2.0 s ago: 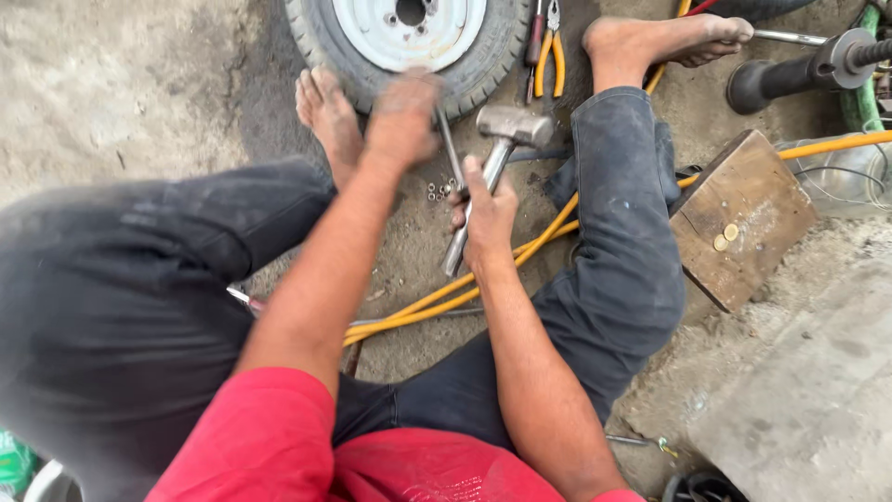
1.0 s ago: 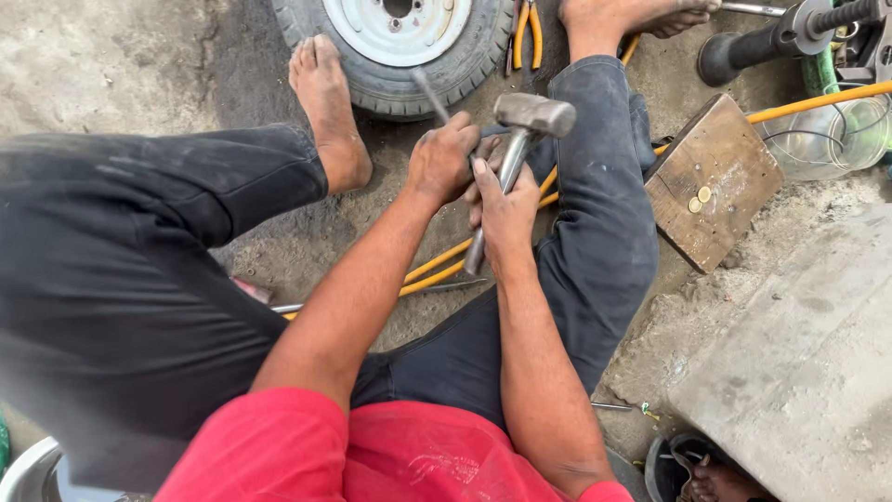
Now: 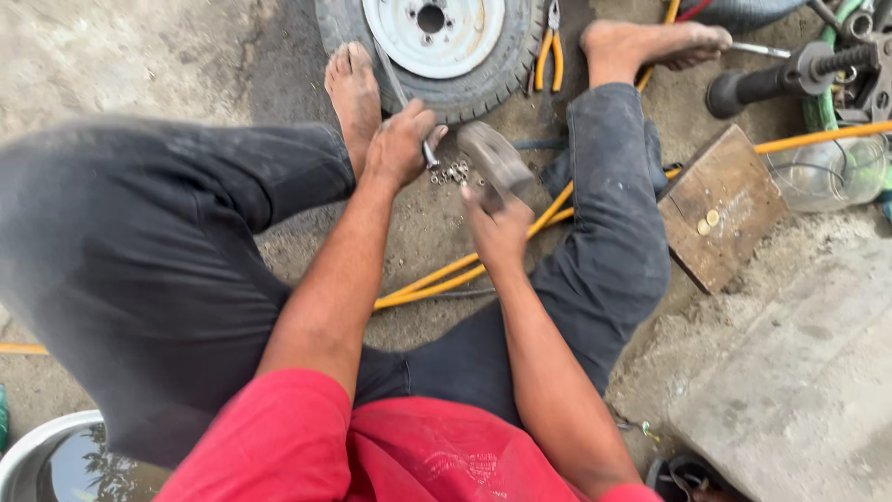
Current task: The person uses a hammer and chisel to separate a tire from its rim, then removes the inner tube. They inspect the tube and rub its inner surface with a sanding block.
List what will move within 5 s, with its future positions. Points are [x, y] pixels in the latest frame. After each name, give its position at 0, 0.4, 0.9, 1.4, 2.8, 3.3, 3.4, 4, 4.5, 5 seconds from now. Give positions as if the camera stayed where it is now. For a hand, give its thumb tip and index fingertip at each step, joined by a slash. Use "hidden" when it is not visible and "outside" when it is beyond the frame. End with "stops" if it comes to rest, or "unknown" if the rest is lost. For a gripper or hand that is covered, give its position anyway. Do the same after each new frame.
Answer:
small worn black tire: [431, 25] [431, 25] [431, 25] [458, 52] [418, 95] [505, 126] [504, 126] [460, 79] [435, 51] [428, 15]
white rim half with hub plate: [431, 20] [431, 20] [431, 20] [460, 41] hidden [427, 112] [366, 113] [199, 151] stops
white ring-shaped rim half: hidden hidden hidden hidden [465, 102] hidden hidden hidden [426, 33] [440, 3]
steel hammer: [495, 170] [508, 159] [585, 202] [534, 197] [519, 166] hidden hidden hidden [500, 175] [500, 175]
long steel chisel: [404, 105] [408, 125] [427, 279] [427, 279] [427, 279] [427, 279] [427, 279] [427, 279] [445, 282] [447, 269]
left hand: [447, 122]/[432, 126] [434, 167]/[430, 162] [452, 186]/[447, 157] [475, 165]/[504, 72] outside [419, 25]/[414, 34] [293, 43]/[295, 61] unknown
right hand: [464, 192]/[474, 191] [474, 174]/[481, 196] [556, 194]/[549, 217] [513, 192]/[511, 206] [491, 184]/[503, 191] [472, 185]/[533, 137] [489, 181]/[536, 131] [435, 143]/[443, 121] [448, 255]/[448, 251] [447, 270]/[442, 261]

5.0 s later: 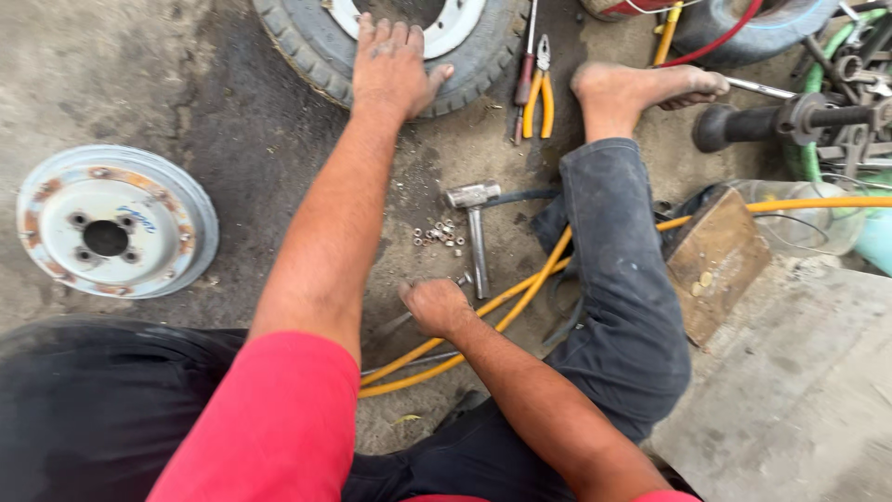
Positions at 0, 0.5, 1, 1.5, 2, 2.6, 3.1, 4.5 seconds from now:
small worn black tire: [393, 25] [369, 62] [362, 67] [362, 67] [362, 67] [362, 67] [362, 67] [376, 19]
white ring-shaped rim half: [407, 11] [374, 60] [368, 41] [369, 54] [369, 69] [335, 146] [86, 147] [113, 156]
long steel chisel: [422, 304] [506, 201] [453, 214] [439, 198] [428, 211] [431, 252] [423, 311] [423, 311]
left hand: [452, 63]/[418, 16] [403, 155]/[376, 110] [377, 133]/[348, 66] [397, 165]/[364, 111] [371, 140]/[362, 134] [367, 200]/[366, 190] [222, 162]/[187, 129] [438, 45]/outside
right hand: [423, 306]/[416, 295] [498, 236]/[505, 250] [474, 248]/[479, 232] [435, 229]/[449, 211] [423, 245]/[435, 248] [421, 261]/[429, 257] [405, 276]/[411, 262] [498, 188]/[494, 189]

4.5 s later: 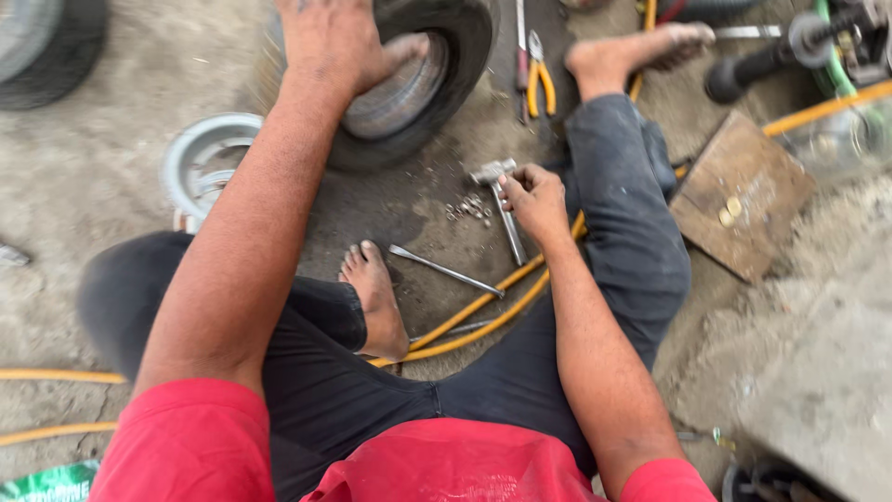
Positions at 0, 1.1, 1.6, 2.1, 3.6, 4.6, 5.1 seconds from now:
small worn black tire: [383, 67] [470, 161] [432, 154] [441, 127] [452, 75] [467, 119] [458, 139]
black rubber inner tube: hidden hidden hidden hidden [437, 140] [455, 235] [503, 262]
left hand: [415, 63]/outside [482, 221]/[443, 152] [448, 169]/[396, 75] [445, 176]/[393, 71] [437, 91]/outside [500, 121]/[432, 35] [458, 161]/[393, 95]
right hand: [502, 177]/[502, 182] [506, 122]/[461, 96] [484, 156]/[433, 144] [469, 151]/[414, 142] [471, 137]/[467, 136] [487, 236]/[474, 231] [605, 295]/[545, 269]

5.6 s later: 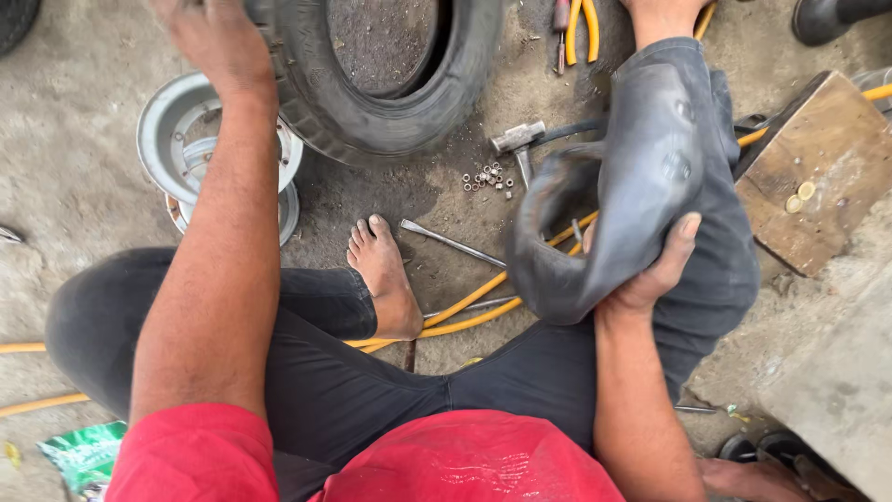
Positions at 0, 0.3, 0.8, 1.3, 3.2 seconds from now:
small worn black tire: [399, 38] [361, 39] [399, 29] [378, 72] [378, 72]
black rubber inner tube: [606, 195] [580, 198] [575, 202] [568, 200] [353, 86]
right hand: [702, 225]/[636, 189] [674, 212]/[625, 176] [668, 205]/[628, 165] [664, 191]/[627, 157] [560, 51]/[568, 44]

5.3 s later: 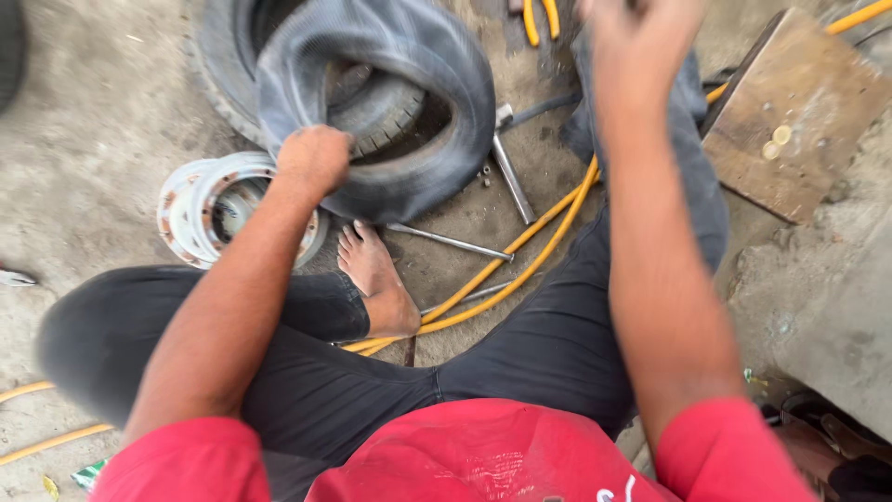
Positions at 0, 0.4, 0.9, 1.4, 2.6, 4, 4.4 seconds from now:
black rubber inner tube: [376, 105] [337, 148] [378, 163] [369, 155] [373, 157] [385, 147] [384, 140]
small thin metal valve tool: hidden [421, 179] [412, 173] [405, 177] [415, 178] [399, 176] [398, 169]
left hand: [336, 158]/[337, 157] [338, 178]/[337, 155] [375, 193]/[379, 142] [380, 191]/[384, 137] [392, 194]/[384, 183] [399, 193]/[386, 175] [391, 180]/[384, 164]
right hand: [586, 31]/[592, 32] [426, 177]/[429, 166] [407, 174]/[405, 166] [400, 181]/[397, 172] [412, 186]/[412, 172] [396, 174]/[413, 160] [404, 155]/[432, 166]

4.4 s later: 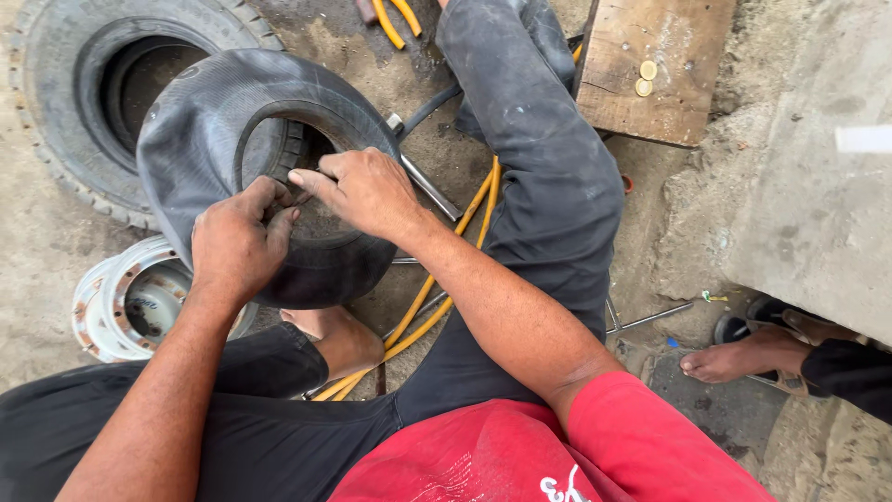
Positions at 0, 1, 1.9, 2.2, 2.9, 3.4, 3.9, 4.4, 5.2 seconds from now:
black rubber inner tube: [272, 174] [281, 184] [284, 192] [281, 188] [277, 216] [270, 260] [200, 271] [227, 132] [239, 107]
small thin metal valve tool: [300, 197] [313, 196] [329, 191] [323, 191] [340, 163] hidden hidden hidden [638, 44]
left hand: [295, 210]/[282, 197] [304, 216]/[292, 209] [299, 215]/[292, 204] [299, 216]/[291, 207] [303, 215]/[289, 208] [268, 215]/[260, 198] [145, 224]/[135, 233] [294, 202]/[250, 177] [341, 178]/[319, 143]
right hand: [296, 182]/[330, 182] [302, 182]/[334, 188] [300, 197]/[330, 191] [300, 190]/[330, 192] [312, 178]/[331, 187] [294, 212]/[296, 206] [365, 159]/[359, 142] [583, 72]/[648, 40] [509, 94]/[523, 83]

